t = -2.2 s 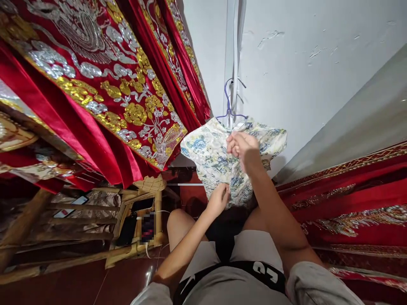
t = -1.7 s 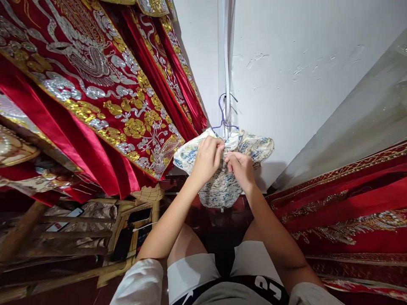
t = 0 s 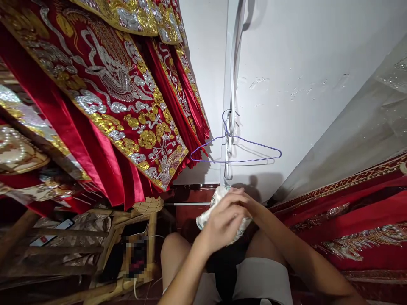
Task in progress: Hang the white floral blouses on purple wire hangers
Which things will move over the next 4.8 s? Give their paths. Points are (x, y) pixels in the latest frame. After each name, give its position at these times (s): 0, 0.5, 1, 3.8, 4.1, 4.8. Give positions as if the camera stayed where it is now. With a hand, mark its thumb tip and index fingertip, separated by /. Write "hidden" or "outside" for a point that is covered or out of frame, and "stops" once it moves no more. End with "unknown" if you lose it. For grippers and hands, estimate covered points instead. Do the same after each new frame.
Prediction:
white floral blouse: (221, 208) (226, 207) (226, 198) (199, 219) (238, 191) (219, 185)
purple wire hanger: (230, 146) (230, 146) (248, 151) (214, 178) (253, 142) (238, 149)
left hand: (247, 217)/(254, 218) (205, 218)/(202, 221) (191, 183)/(191, 178) unknown

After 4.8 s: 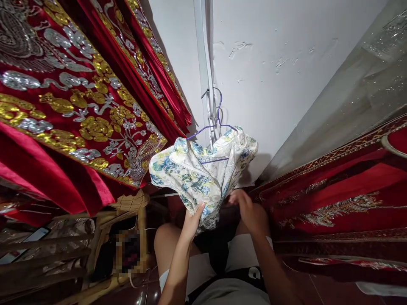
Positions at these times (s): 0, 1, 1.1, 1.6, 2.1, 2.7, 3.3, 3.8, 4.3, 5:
white floral blouse: (203, 174) (224, 164) (223, 166) (222, 172) (209, 162) (223, 187) (223, 192) (207, 193) (217, 178) (236, 178)
purple wire hanger: (215, 134) (224, 126) (224, 126) (224, 126) (224, 126) (224, 126) (224, 126) (224, 126) (229, 138) (220, 130)
left hand: (203, 202)/(200, 193) (226, 207)/(226, 212) (227, 207)/(227, 213) (219, 159)/(219, 152) unknown
right hand: (237, 191)/(235, 196) (228, 175)/(231, 185) (226, 156)/(228, 166) (226, 150)/(226, 162) (218, 187)/(220, 199) (230, 184)/(229, 196) (226, 166)/(220, 152) (228, 158)/(227, 159) (246, 171)/(233, 161) unknown

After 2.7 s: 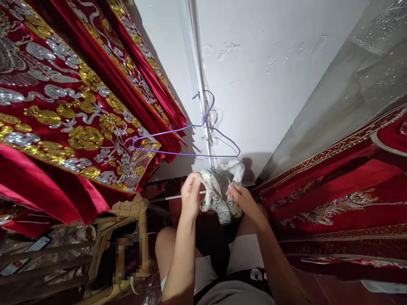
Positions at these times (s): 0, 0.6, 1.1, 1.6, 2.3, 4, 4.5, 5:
white floral blouse: (219, 190) (220, 195) (205, 196) (213, 182) (232, 180) (204, 185) (200, 176) (211, 175)
purple wire hanger: (200, 137) (200, 137) (200, 137) (218, 141) (211, 134) hidden (200, 135) (200, 135)
left hand: (200, 180)/(203, 184) (206, 206)/(205, 212) (172, 198)/(173, 191) (177, 155)/(186, 143) (182, 137)/(181, 140) unknown
right hand: (227, 187)/(227, 198) (221, 169)/(214, 155) (225, 160)/(223, 162) (242, 172)/(229, 164) unknown

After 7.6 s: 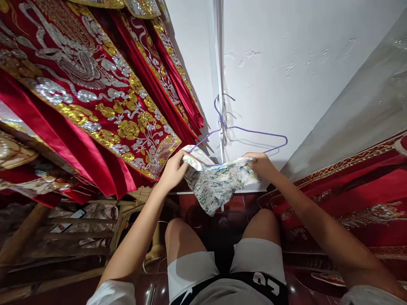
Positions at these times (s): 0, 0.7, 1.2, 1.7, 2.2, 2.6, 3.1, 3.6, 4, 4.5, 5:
white floral blouse: (218, 180) (232, 175) (226, 175) (220, 175) (200, 217) (202, 191) (217, 178) (214, 175) (213, 169) (228, 167) (226, 167)
purple wire hanger: (228, 139) (227, 130) (220, 127) (212, 125) (178, 181) (218, 155) (219, 131) (225, 130) stops
left hand: (188, 160)/(191, 159) (199, 151)/(199, 155) unknown
right hand: (248, 165)/(242, 166) (268, 140)/(270, 125) unknown

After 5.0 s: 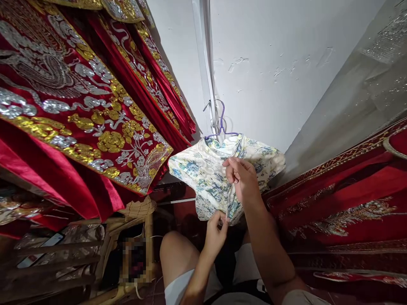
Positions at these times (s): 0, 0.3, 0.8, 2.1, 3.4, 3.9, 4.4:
white floral blouse: (223, 174) (225, 174) (212, 168) (223, 221) (229, 186) (236, 182) (222, 182)
purple wire hanger: (221, 133) (221, 133) (221, 133) (221, 133) (242, 142) (228, 131) (223, 134)
left hand: (228, 217)/(226, 223) (220, 171)/(220, 160) (148, 149)/(152, 153) (208, 198)/(220, 189) (199, 158)/(199, 150) unknown
right hand: (229, 158)/(224, 170) (232, 169)/(227, 181) (223, 188)/(224, 198) (219, 201)/(213, 211) (259, 175)/(250, 151) (273, 139)/(267, 145) (267, 160)/(256, 162)

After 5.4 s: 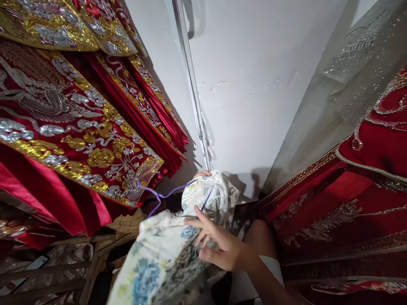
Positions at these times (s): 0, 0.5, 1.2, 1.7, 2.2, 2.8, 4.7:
white floral blouse: hidden hidden (192, 196) (209, 183) (213, 180) (206, 182) (214, 217)
right hand: (201, 260)/(197, 207) (232, 226)/(221, 229) (208, 216)/(213, 232) (214, 219)/(216, 231) (204, 159)/(202, 169) (209, 169)/(212, 178) unknown

